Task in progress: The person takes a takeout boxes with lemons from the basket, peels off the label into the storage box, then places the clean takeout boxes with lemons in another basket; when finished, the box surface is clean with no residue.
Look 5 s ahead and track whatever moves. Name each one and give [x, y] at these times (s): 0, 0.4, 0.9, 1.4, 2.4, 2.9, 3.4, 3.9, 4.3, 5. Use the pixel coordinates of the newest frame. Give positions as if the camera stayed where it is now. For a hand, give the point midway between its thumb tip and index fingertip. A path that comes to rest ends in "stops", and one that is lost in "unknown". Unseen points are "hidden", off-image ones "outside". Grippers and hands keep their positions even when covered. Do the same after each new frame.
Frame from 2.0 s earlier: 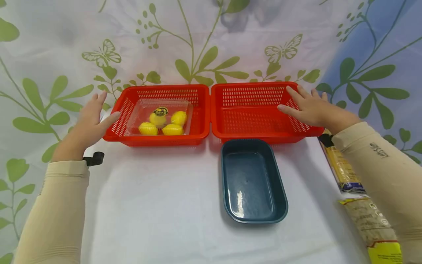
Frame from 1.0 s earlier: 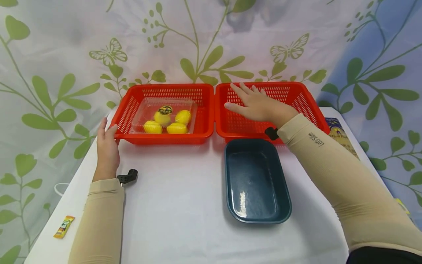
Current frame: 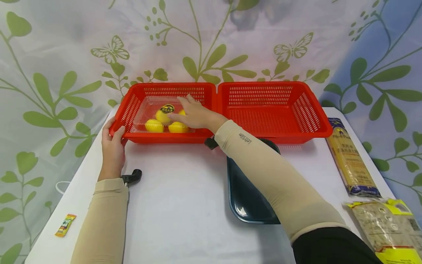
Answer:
clear plastic takeout box with lemons: [166, 115] [165, 115] [165, 116] [164, 115] [163, 108] [159, 106] [157, 108] [159, 125] [165, 147] [176, 171]
black and gold label sticker: [167, 109] [167, 108] [167, 109] [167, 108] [166, 99] [162, 97] [159, 96] [161, 111] [166, 132] [177, 158]
right hand: [175, 107] [182, 102] [186, 107] [186, 106] [188, 97] [186, 94] [186, 93] [193, 109] [198, 127] [207, 151]

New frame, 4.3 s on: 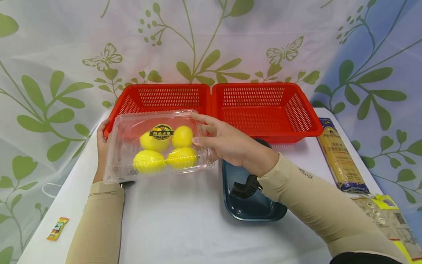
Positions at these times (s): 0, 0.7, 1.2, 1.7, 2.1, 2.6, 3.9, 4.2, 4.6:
clear plastic takeout box with lemons: [160, 147] [172, 171] [178, 175] [178, 173] stops
black and gold label sticker: [162, 132] [173, 158] [176, 164] stops
left hand: [116, 123] [114, 122] [114, 122] [114, 122] [114, 122] [113, 123] [149, 163] [152, 167] [153, 169]
right hand: [193, 127] [202, 150] [203, 158] [202, 157] [201, 159] [201, 161] [202, 160] [201, 160] [201, 152]

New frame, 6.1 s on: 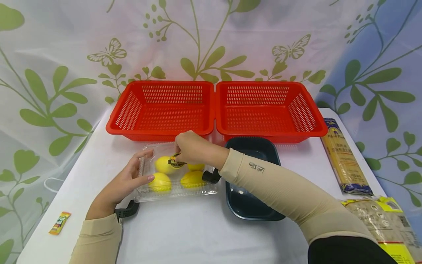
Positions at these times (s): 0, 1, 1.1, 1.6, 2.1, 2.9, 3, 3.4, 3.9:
black and gold label sticker: [176, 161] [176, 163] [175, 166] [194, 168] [242, 166] [246, 165] stops
right hand: [179, 160] [178, 160] [178, 163] [202, 165] [249, 161] [252, 157] [253, 156] [262, 144] [297, 131]

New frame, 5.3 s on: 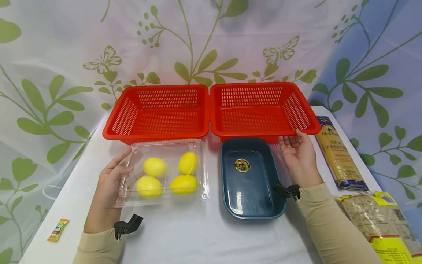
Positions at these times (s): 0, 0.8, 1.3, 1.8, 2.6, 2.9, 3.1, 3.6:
clear plastic takeout box with lemons: [164, 172] [180, 133] [215, 111] [241, 102] [261, 109] [263, 112] [261, 112] hidden
left hand: [133, 157] [143, 117] [180, 95] [211, 85] [243, 90] [245, 94] [243, 98] unknown

